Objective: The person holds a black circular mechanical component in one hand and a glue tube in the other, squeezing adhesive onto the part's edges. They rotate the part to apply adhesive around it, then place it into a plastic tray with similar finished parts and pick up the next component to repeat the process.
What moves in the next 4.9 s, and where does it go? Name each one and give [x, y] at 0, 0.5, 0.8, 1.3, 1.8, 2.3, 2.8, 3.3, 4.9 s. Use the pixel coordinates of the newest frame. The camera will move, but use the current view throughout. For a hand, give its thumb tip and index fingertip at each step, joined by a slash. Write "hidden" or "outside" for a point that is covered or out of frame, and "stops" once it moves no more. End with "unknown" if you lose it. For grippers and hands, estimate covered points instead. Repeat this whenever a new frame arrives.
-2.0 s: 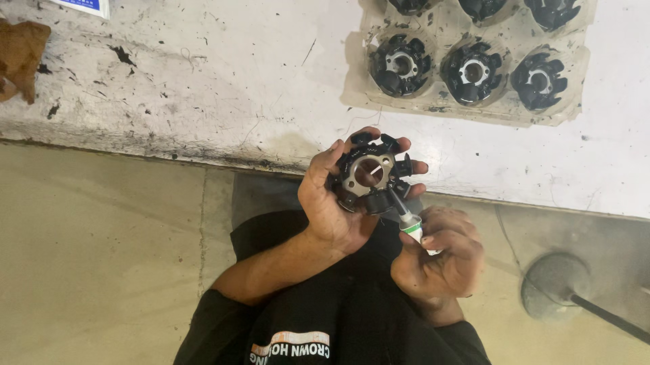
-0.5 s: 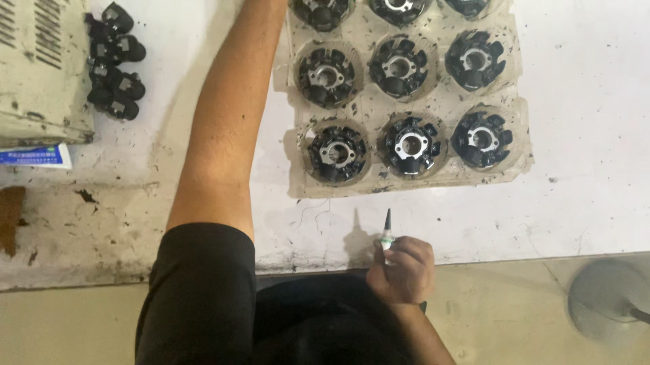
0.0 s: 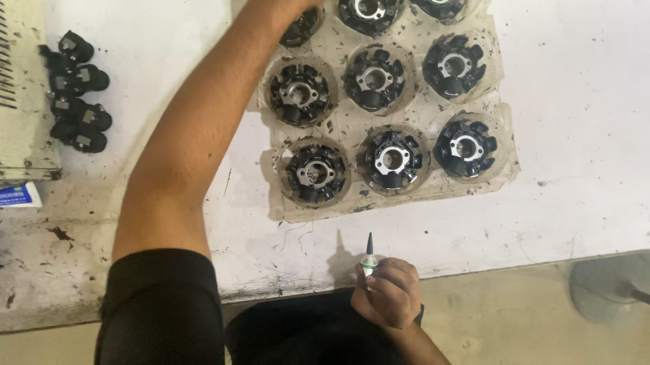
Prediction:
glue tube with black nozzle: [369, 264] [374, 241] [380, 226] [384, 304] [385, 318] [387, 320] [393, 321] [384, 323] [398, 250]
black circular stator: hidden [375, 12] [293, 191] [309, 291] [328, 313] [327, 302] [321, 278] [332, 275] hidden
left hand: [358, 7]/[347, 8] [387, 27]/[366, 20] [266, 220]/[278, 152] [309, 325]/[316, 261] [339, 343]/[347, 289] [332, 326]/[340, 275] [283, 269]/[316, 240] [301, 258]/[333, 239] unknown
right hand: [360, 265]/[375, 277] [373, 240]/[378, 253] [374, 227]/[383, 237] [390, 300]/[406, 312] [395, 314]/[404, 327] [395, 319]/[404, 328] [375, 323]/[414, 330] [378, 316]/[404, 330] [390, 249]/[404, 260]

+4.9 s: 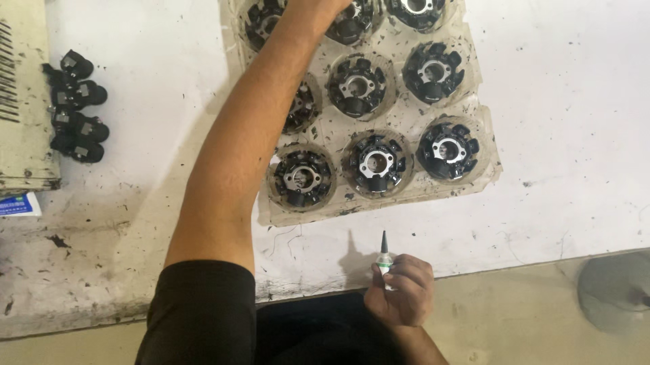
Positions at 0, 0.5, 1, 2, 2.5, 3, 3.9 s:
glue tube with black nozzle: [385, 264] [387, 254] [395, 254] [366, 349] [366, 352] [375, 350] [375, 351]
black circular stator: [347, 17] [327, 115] [304, 222] [330, 311] [333, 290] [323, 275] [333, 278]
right hand: [378, 263]/[391, 273] [377, 250]/[391, 263] [388, 253]/[405, 266] [373, 341]/[386, 358] [369, 346]/[385, 359] [365, 348]/[402, 357] [375, 349]/[401, 353]

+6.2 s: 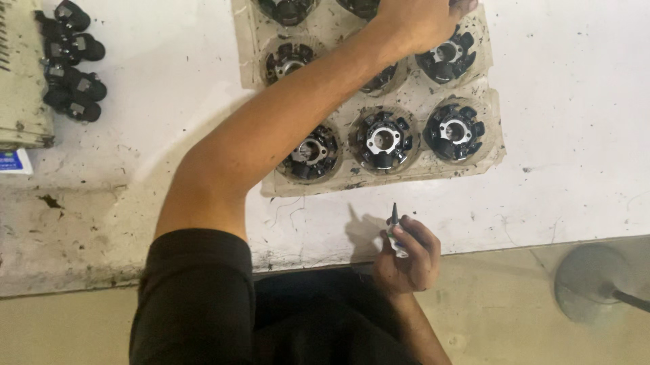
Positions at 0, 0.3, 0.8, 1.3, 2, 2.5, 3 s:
glue tube with black nozzle: [396, 235] [401, 226] [368, 313] [367, 315] [364, 322] [377, 323] [370, 322]
black circular stator: hidden [368, 135] [299, 276] [301, 296] [299, 275] [313, 262] [319, 260]
right hand: [387, 227]/[399, 227] [393, 220]/[406, 214] [357, 303]/[367, 299] [356, 307]/[366, 303] [351, 311]/[364, 309] [364, 313]/[385, 306] [354, 318]/[376, 309]

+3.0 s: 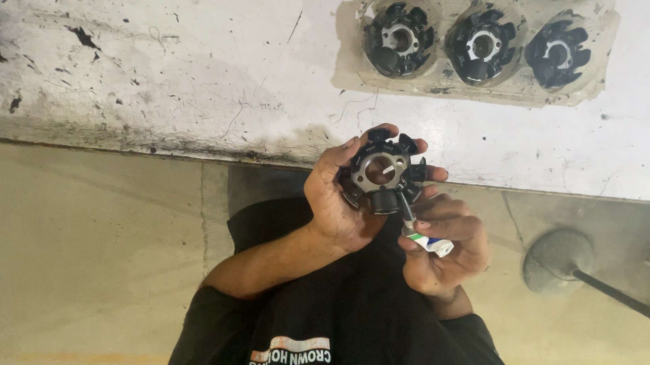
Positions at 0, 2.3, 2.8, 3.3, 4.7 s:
glue tube with black nozzle: [421, 239] [439, 194] [443, 189] [420, 241] [435, 249]
black circular stator: hidden hidden [384, 94] [400, 183] [389, 167]
right hand: [406, 233]/[429, 228] [429, 180]/[445, 184] [428, 175]/[449, 178] [408, 234]/[420, 226] [420, 238]/[438, 234]

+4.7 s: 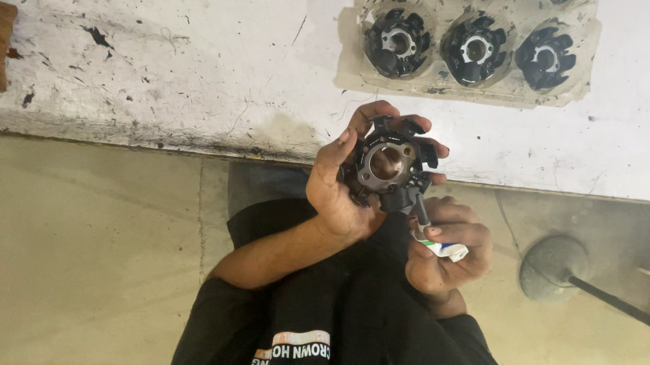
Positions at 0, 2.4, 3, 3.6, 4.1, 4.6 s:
glue tube with black nozzle: [433, 244] [410, 217] [407, 234] [449, 188] [405, 224] [418, 230]
black circular stator: hidden hidden hidden outside [390, 141] [404, 178]
right hand: [418, 233]/[435, 230] [397, 210]/[419, 206] [391, 230]/[414, 223] [442, 173]/[457, 173] [401, 212]/[406, 208] [409, 221]/[415, 223]

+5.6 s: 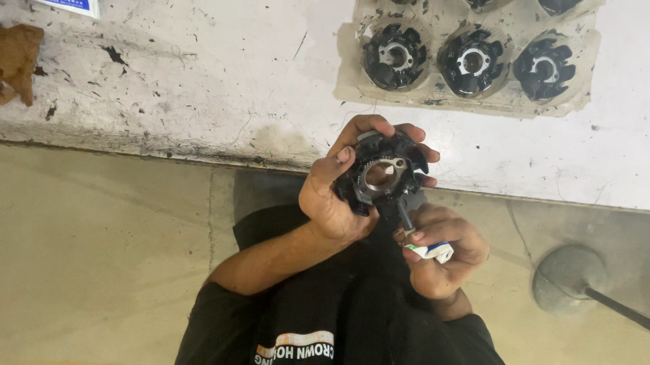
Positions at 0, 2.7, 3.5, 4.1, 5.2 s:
glue tube with black nozzle: [422, 247] [405, 244] [449, 174] [416, 249] [419, 257]
black circular stator: hidden hidden [376, 81] [389, 197] [397, 195]
right hand: [409, 239]/[421, 236] [390, 235]/[411, 228] [442, 169]/[453, 163] [407, 243]/[411, 239] [409, 244]/[417, 248]

